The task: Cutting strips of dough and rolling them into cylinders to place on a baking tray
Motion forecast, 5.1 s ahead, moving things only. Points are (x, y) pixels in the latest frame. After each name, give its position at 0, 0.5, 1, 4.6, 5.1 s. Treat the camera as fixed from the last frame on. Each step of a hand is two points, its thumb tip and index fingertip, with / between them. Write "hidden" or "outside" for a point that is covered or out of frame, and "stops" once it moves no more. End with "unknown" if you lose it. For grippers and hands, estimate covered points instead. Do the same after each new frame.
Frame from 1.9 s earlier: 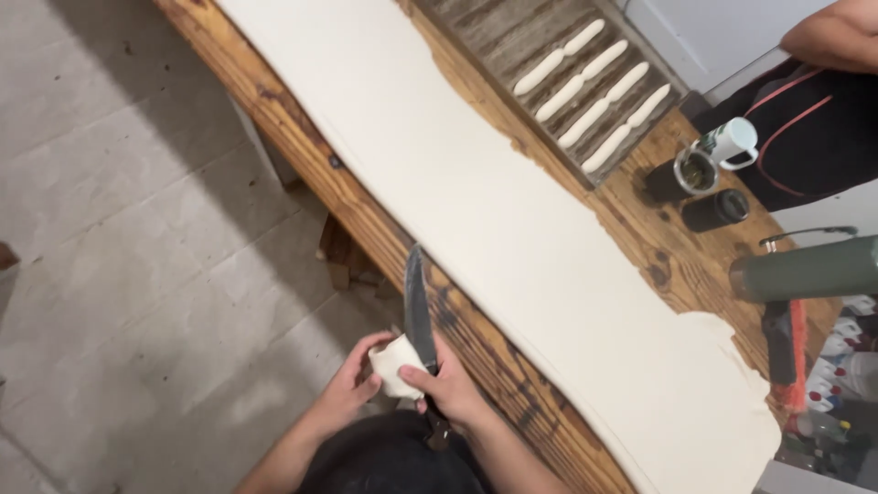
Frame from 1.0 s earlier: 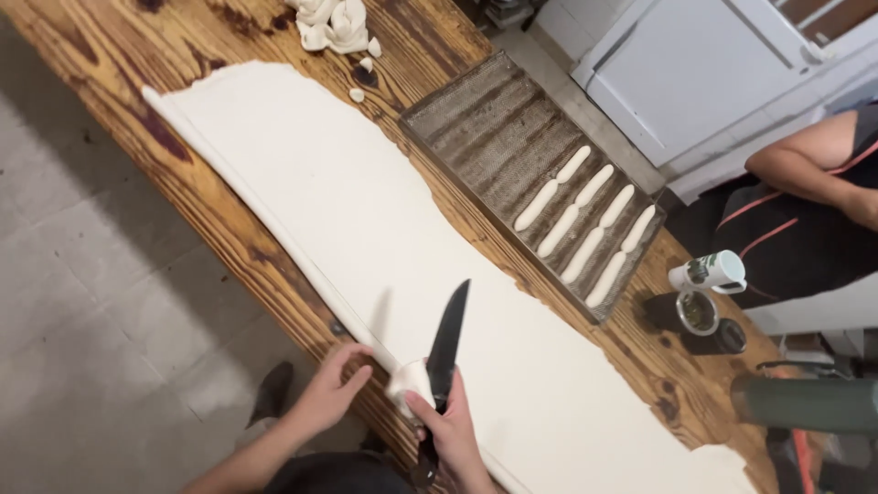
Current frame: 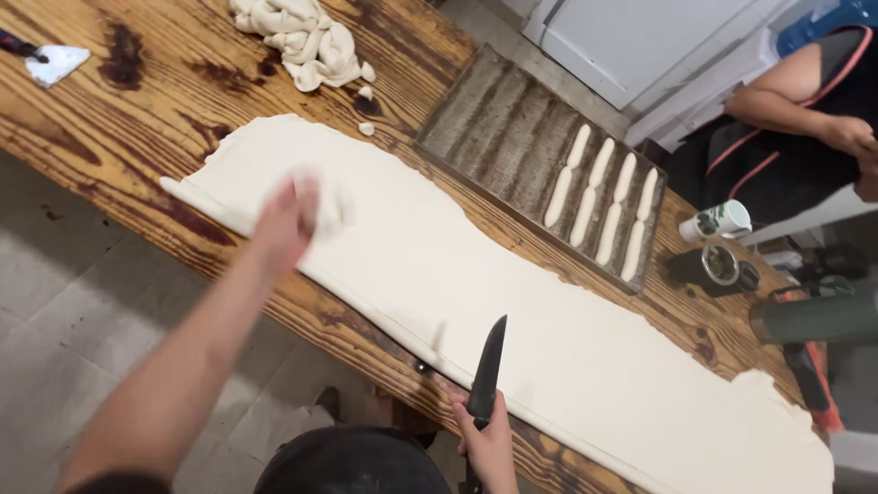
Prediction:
left hand: (309, 185)/(309, 184) (437, 381)/(448, 351) (465, 458)/(482, 431) outside unknown

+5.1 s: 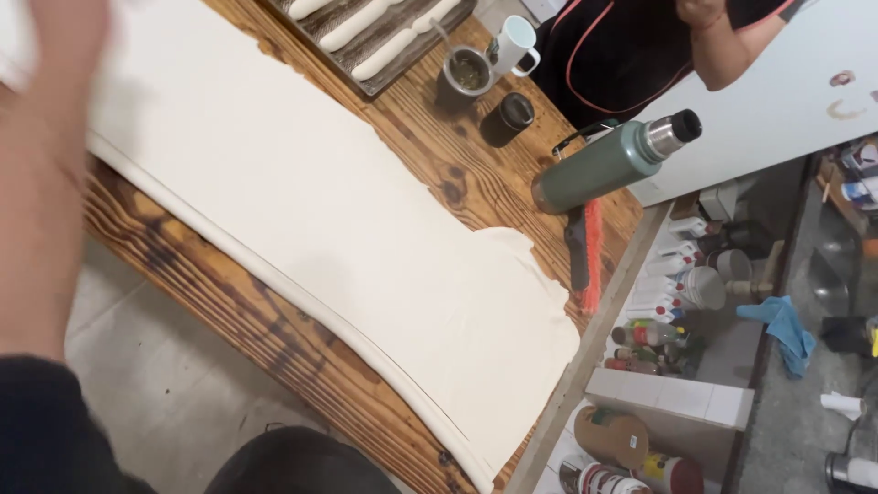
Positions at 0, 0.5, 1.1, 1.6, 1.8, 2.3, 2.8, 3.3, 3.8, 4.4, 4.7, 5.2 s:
black kitchen knife: hidden hidden outside outside outside (456, 440) (454, 432) (373, 431) (293, 371) (267, 313) (252, 270) (253, 265)

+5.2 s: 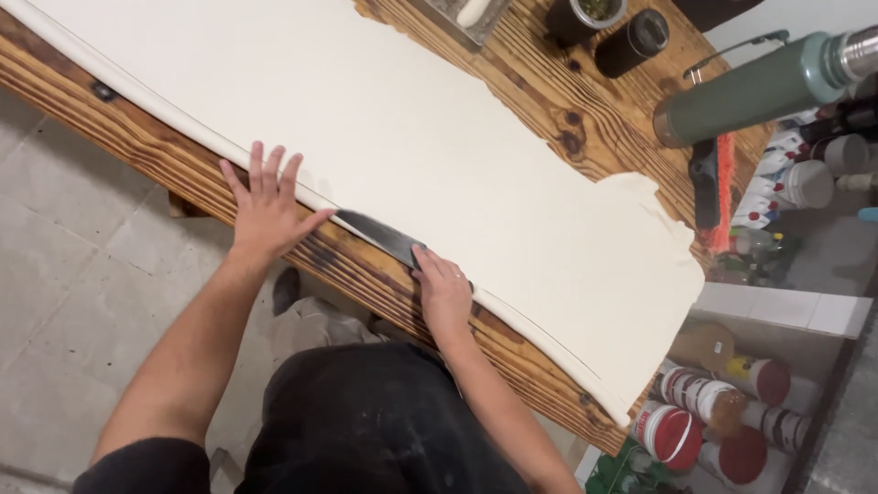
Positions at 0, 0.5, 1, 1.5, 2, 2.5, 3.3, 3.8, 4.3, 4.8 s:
black kitchen knife: (395, 244) (384, 253) (199, 202) (139, 229) (152, 99) (159, 102) outside outside outside outside
left hand: (334, 206)/(300, 154) (267, 211)/(263, 171) (133, 94)/(120, 66) (147, 108)/(146, 86) outside (4, 8)/outside outside outside outside outside
right hand: (414, 271)/(414, 247) (359, 271)/(366, 255) (140, 209)/(191, 165) (47, 208)/(111, 157) (128, 109)/(121, 75) (142, 112)/(139, 83) outside outside outside outside

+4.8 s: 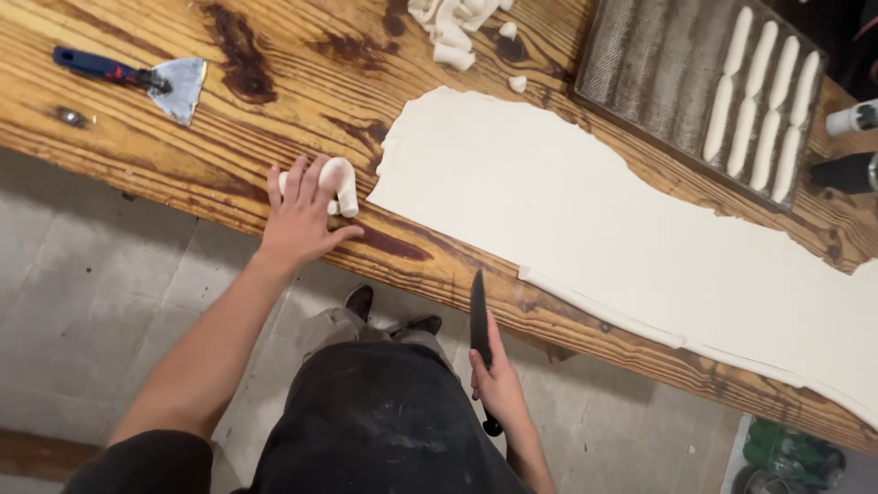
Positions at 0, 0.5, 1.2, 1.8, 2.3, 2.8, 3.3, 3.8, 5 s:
black kitchen knife: (481, 343) (514, 326) (538, 26) (544, 5) stops
rolled dough offcut: (324, 184) (343, 120) outside hidden hidden hidden hidden hidden hidden
long rolled dough strip: (601, 310) (601, 310) (601, 310) (601, 310) (601, 310) (600, 301) (545, 308) (528, 262) (517, 288)
left hand: (362, 225)/(334, 164) (366, 132)/(353, 116) (449, 4)/outside unknown
right hand: (472, 352)/(491, 310) (508, 333)/(528, 298) (535, 36)/(540, 25) (799, 320)/(792, 306) outside (629, 329)/(650, 309) (603, 326)/(602, 313) (546, 278)/(554, 250) (567, 337)/(581, 311)

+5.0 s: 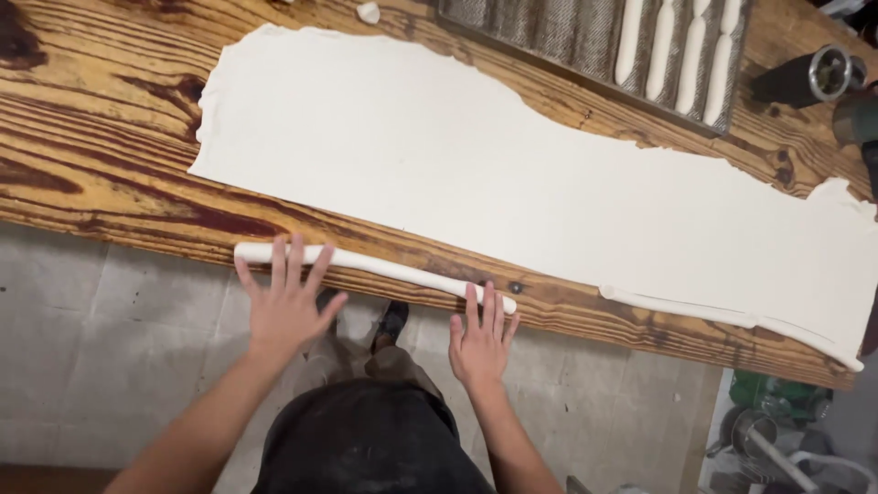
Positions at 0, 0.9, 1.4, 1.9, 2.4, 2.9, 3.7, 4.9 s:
long rolled dough strip: (376, 268) (371, 260) (381, 233) (377, 250) (383, 249) (375, 237) (368, 269) (378, 279)
left hand: (345, 286)/(331, 233) (302, 244)/(278, 196) (292, 190)/(276, 154) (416, 279)/(414, 235) (381, 256)/(375, 205) (329, 219)/(313, 171) (287, 253)/(271, 212) (251, 203)/(261, 162)
right hand: (451, 313)/(469, 283) (485, 293)/(505, 265) (494, 250)/(510, 225) (413, 276)/(420, 242) (447, 273)/(455, 243) (487, 261)/(512, 236) (485, 292)/(498, 262) (510, 264)/(514, 236)

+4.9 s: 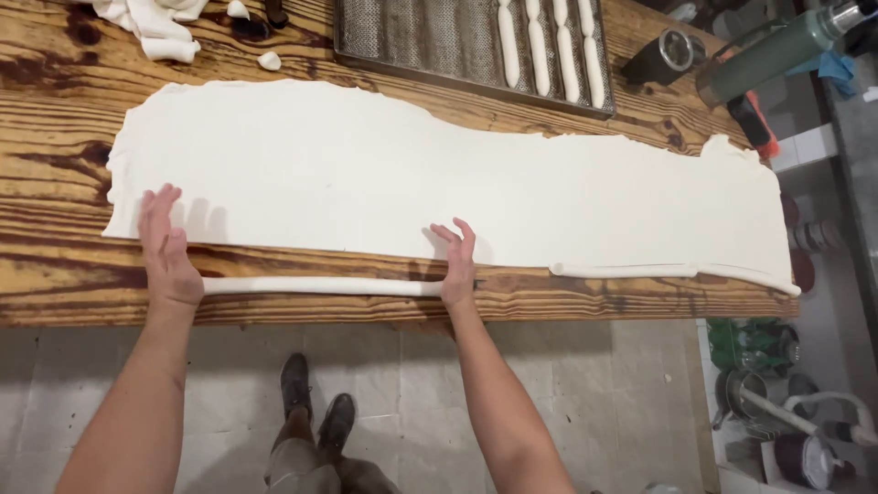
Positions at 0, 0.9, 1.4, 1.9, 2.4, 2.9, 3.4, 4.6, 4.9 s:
long rolled dough strip: (322, 285) (318, 273) (323, 298) (317, 266) (321, 279) (321, 304) (321, 279) (329, 288) (317, 273)
left hand: (173, 233)/(181, 196) (172, 230)/(173, 197) (200, 264)/(178, 222) (177, 237)/(177, 205) (189, 236)/(165, 197) (213, 276)/(193, 240) (202, 272)/(191, 239) (202, 239)/(170, 198) (206, 270)/(184, 234)
right hand: (455, 250)/(453, 226) (455, 241)/(465, 215) (447, 277)/(463, 243) (454, 258)/(460, 229) (453, 260)/(471, 225) (452, 294)/(450, 261) (451, 281)/(453, 253) (454, 251)/(466, 231) (463, 274)/(458, 255)

